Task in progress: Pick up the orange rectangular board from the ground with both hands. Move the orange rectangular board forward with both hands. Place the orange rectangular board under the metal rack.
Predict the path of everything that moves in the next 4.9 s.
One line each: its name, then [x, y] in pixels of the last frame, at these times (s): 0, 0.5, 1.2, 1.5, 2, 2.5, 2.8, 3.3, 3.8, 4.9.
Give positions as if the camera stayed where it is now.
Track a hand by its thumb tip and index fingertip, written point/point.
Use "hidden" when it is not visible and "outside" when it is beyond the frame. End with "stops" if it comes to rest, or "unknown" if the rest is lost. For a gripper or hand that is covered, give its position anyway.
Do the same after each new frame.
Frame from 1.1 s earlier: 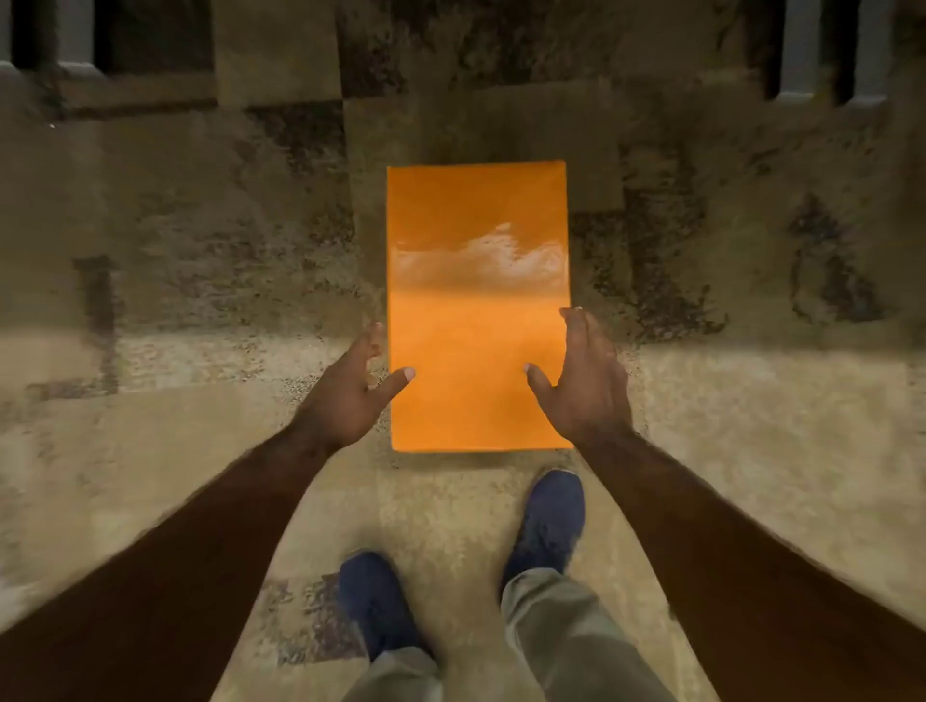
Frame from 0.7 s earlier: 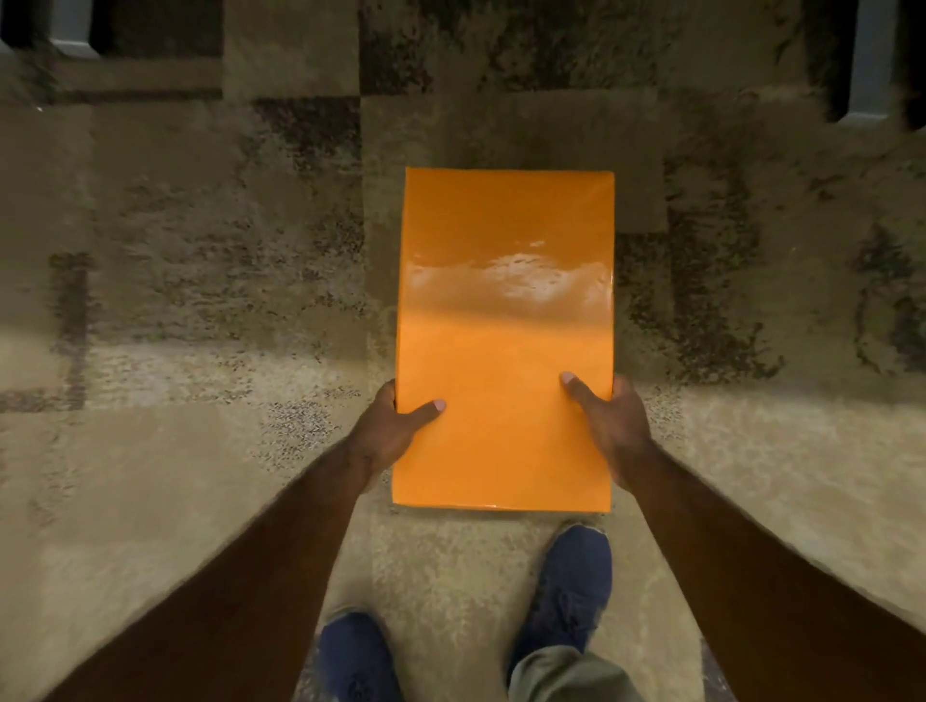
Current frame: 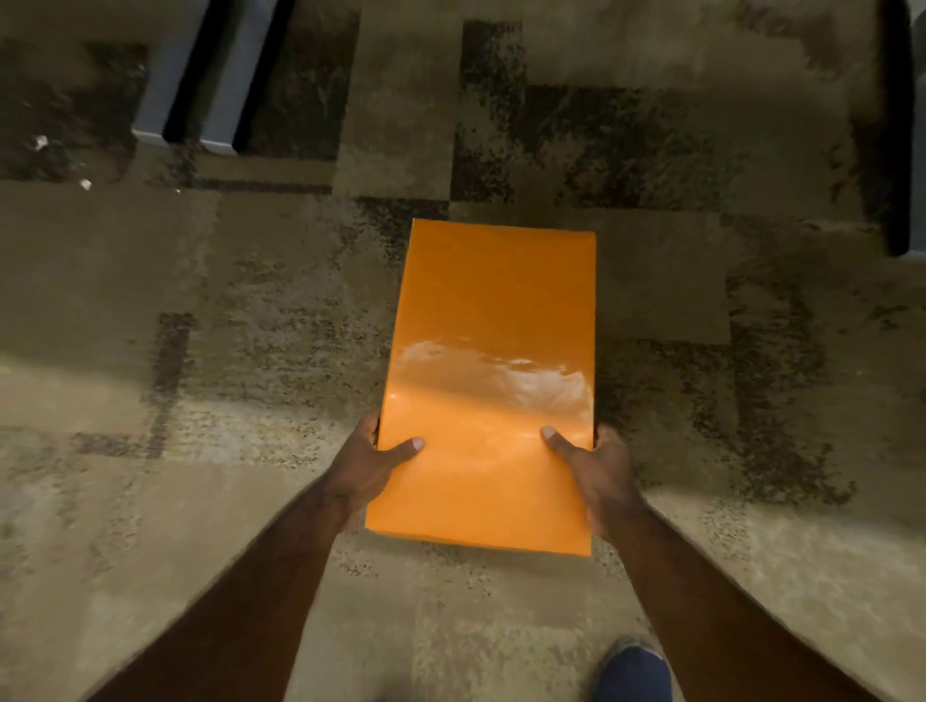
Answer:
orange rectangular board: [489, 384] [445, 333] [446, 327] [446, 327] [446, 327] [446, 327] [450, 333] [398, 242] [329, 132] [290, 97]
left hand: [418, 436]/[397, 414] [372, 386]/[358, 360] [269, 454]/[217, 363] [297, 472]/[250, 383] [375, 356]/[329, 316] [370, 338]/[326, 293] [385, 371]/[368, 338] [325, 276]/[316, 255] [265, 158]/[253, 153] [244, 225]/[227, 149]
right hand: [541, 425]/[559, 425] [489, 379]/[525, 369] [482, 417]/[574, 352] [490, 404]/[562, 346] [537, 367]/[584, 316] [492, 359]/[563, 325] [485, 359]/[526, 363] [421, 277]/[462, 281] [354, 169]/[384, 171] [301, 221]/[352, 153]

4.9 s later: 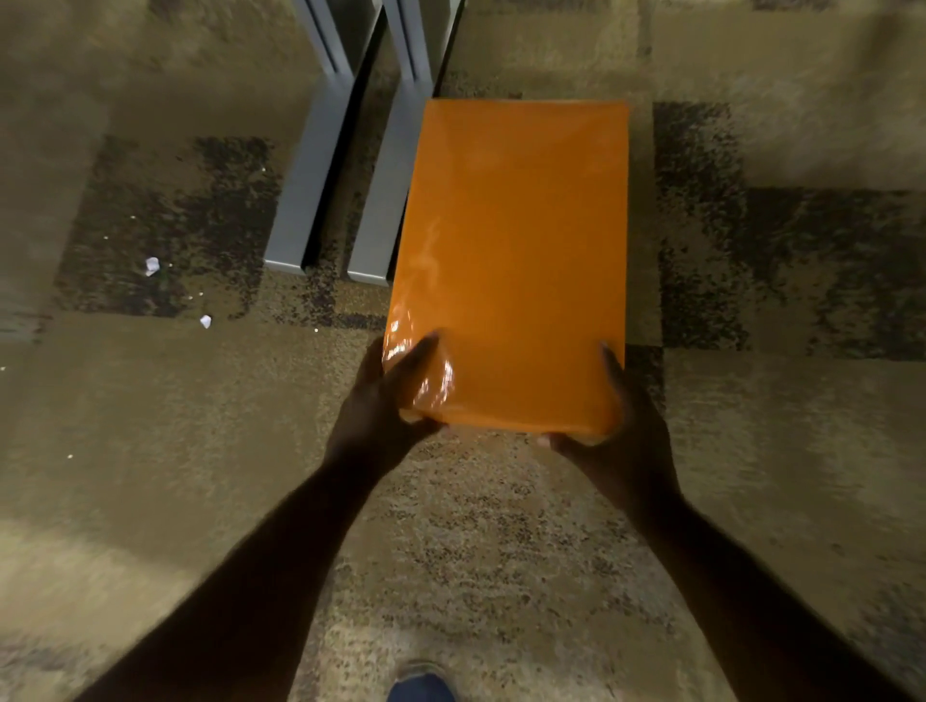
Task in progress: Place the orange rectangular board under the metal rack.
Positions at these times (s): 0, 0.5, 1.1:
orange rectangular board: [517, 261] [499, 169] [495, 163]
left hand: [442, 425]/[427, 329] [422, 315]/[405, 219] [425, 299]/[409, 209]
right hand: [537, 438]/[611, 342] [510, 319]/[574, 237] [514, 309]/[570, 228]

